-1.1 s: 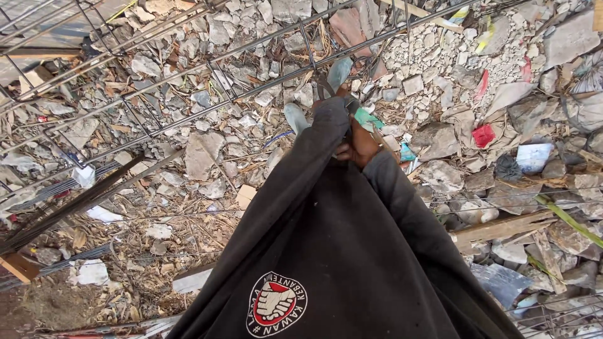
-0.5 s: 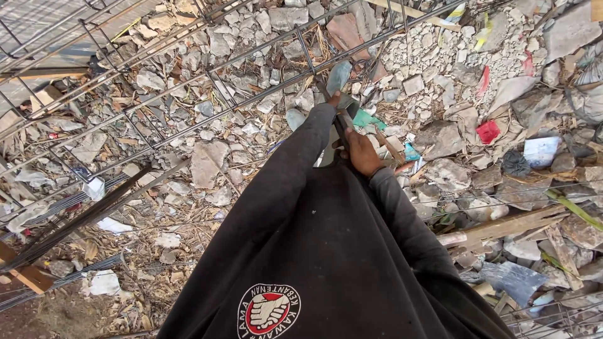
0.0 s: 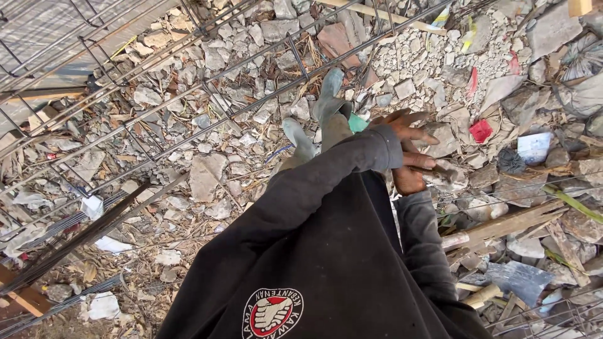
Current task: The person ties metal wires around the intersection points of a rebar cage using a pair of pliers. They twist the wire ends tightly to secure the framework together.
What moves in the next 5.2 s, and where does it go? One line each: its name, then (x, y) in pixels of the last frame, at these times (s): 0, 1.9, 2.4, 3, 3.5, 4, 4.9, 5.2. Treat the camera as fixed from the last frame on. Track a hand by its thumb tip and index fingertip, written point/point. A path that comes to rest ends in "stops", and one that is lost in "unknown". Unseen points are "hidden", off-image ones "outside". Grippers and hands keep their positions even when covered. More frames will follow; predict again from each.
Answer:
thin metal tie wire: hidden hidden hidden (393, 118) (305, 161) (249, 209) (286, 178) (276, 198)
left hand: (423, 158)/(428, 135) (267, 163)/(264, 158) (271, 165)/(269, 163) (304, 129)/(344, 91) (265, 117)/(271, 89) (23, 198)/(6, 120) (157, 209)/(170, 197) (147, 261)/(154, 244)

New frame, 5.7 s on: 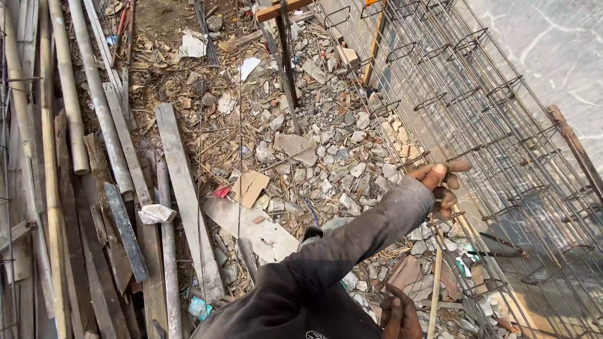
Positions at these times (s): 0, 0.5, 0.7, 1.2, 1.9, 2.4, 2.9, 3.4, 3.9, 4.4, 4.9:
thin metal tie wire: (415, 240) (435, 239) (435, 232) (444, 227) (436, 195) (411, 197) (424, 208) (397, 218) (387, 268) (388, 235) (406, 224)
left hand: (441, 167)/(466, 171) (448, 210)/(456, 215) (437, 200)/(449, 212) (450, 208)/(451, 211) (417, 130)/(425, 131) (403, 102)/(405, 107) (411, 97)/(411, 95) (418, 77)/(428, 84) (400, 241)/(391, 240) (389, 222)/(391, 224) (388, 221)/(383, 223)
right hand: (397, 300)/(393, 288) (439, 265)/(433, 258) (442, 256)/(439, 250) (439, 246)/(439, 242) (442, 271)/(429, 267) (430, 314)/(420, 307) outside (381, 334)/(368, 326) (390, 286)/(390, 282) (390, 243)/(402, 243) (427, 238)/(434, 235)

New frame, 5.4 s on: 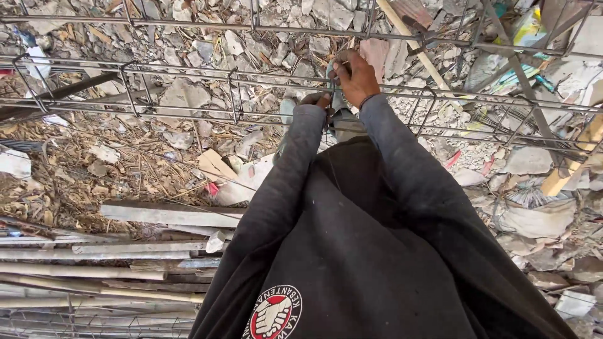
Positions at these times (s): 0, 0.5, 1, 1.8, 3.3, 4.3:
thin metal tie wire: (332, 83) (335, 97) (337, 91) (336, 93) (349, 39) (340, 76)
left hand: (329, 96)/(328, 97) (331, 94)/(328, 96) (334, 89)/(328, 93) (337, 98)/(333, 99) (349, 16)/(349, 17) (334, 82)/(340, 73)
right hand: (336, 65)/(336, 62) (342, 101)/(343, 97) (340, 96)/(346, 79) (344, 88)/(341, 80) (355, 75)/(357, 67) outside

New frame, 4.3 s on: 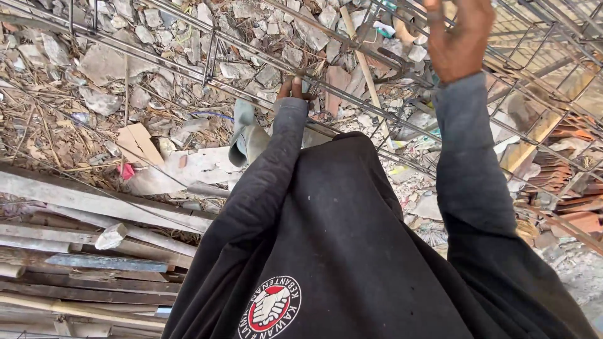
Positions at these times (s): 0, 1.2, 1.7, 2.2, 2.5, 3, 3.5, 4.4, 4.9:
dark metal pincer pliers: (382, 55) (366, 132) (362, 89) (352, 67) (357, 68) (360, 86) (364, 75) (364, 85) (366, 90)
thin metal tie wire: (301, 77) (312, 78) (331, 87) (346, 82) (343, 87) (337, 96) (339, 90) (341, 93) (345, 98)
left hand: (296, 80)/(301, 75) (312, 78)/(327, 83) (318, 78)/(333, 85) (347, 68)/(353, 80) (339, 74)/(351, 85) (327, 79)/(344, 84) (330, 76)/(346, 82) (332, 77)/(348, 84) (337, 82)/(346, 88)
right hand: (424, 12)/(427, 4) (374, 141)/(364, 114) (391, 89)/(377, 86) (382, 66)/(358, 58) (388, 64)/(364, 58) (392, 82)/(373, 78) (406, 72)/(373, 73) (374, 90)/(388, 78) (382, 91)/(392, 82)

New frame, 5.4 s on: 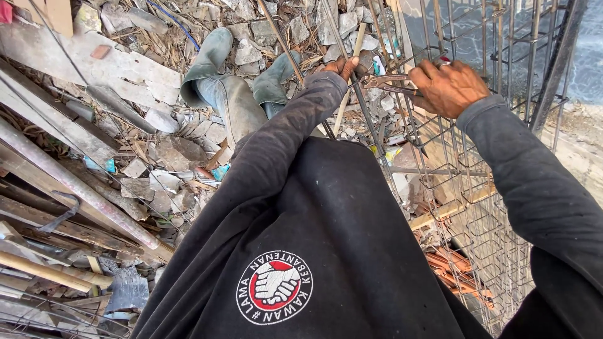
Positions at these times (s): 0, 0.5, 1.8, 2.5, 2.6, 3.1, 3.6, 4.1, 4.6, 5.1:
dark metal pincer pliers: (397, 83) (397, 82) (425, 78) (423, 77) (423, 77) (420, 80) (415, 89) (406, 95) (414, 106) (439, 132)
left hand: (355, 61)/(358, 77) (348, 75)/(341, 78) (381, 58)/(400, 62) (377, 49)/(395, 55) (376, 47)/(393, 52) (379, 52)/(407, 62) (391, 63)/(409, 77) (390, 73)/(407, 86) (398, 82)/(412, 95) (450, 90)/(462, 100)
right hand: (415, 97)/(417, 68) (414, 90)/(414, 79) (435, 94)/(440, 63) (429, 68)/(448, 86) (424, 84)/(440, 64) (427, 70)/(439, 93) (431, 96)/(438, 109) (428, 104)/(438, 118) (442, 111)/(442, 119) (442, 166)/(416, 155)

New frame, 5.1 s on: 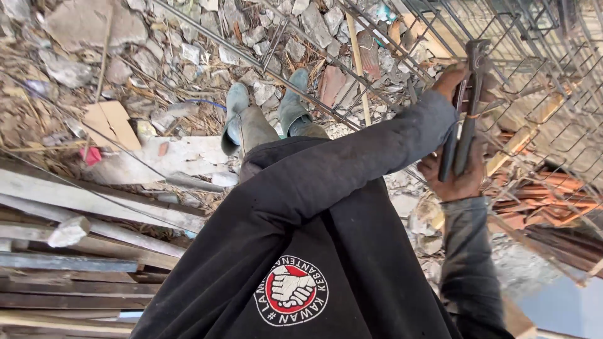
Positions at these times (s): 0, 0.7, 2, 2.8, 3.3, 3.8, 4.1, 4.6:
thin metal tie wire: hidden (396, 145) (307, 96) (300, 60) (299, 57) (307, 62) (307, 57) (315, 72)
left hand: (463, 62)/(486, 66) (392, 150)/(397, 146) (307, 64)/(308, 59) (283, 71)/(285, 64) (290, 72)/(290, 66) (299, 70)/(298, 66) (301, 65)/(299, 62) (314, 72)/(303, 69)
right hand: (482, 137)/(446, 135) (406, 154)/(387, 148) (309, 116)/(301, 105) (323, 53)/(319, 39) (313, 45)/(305, 28) (321, 25)/(319, 22) (322, 47)/(326, 42) (319, 77)/(320, 80)

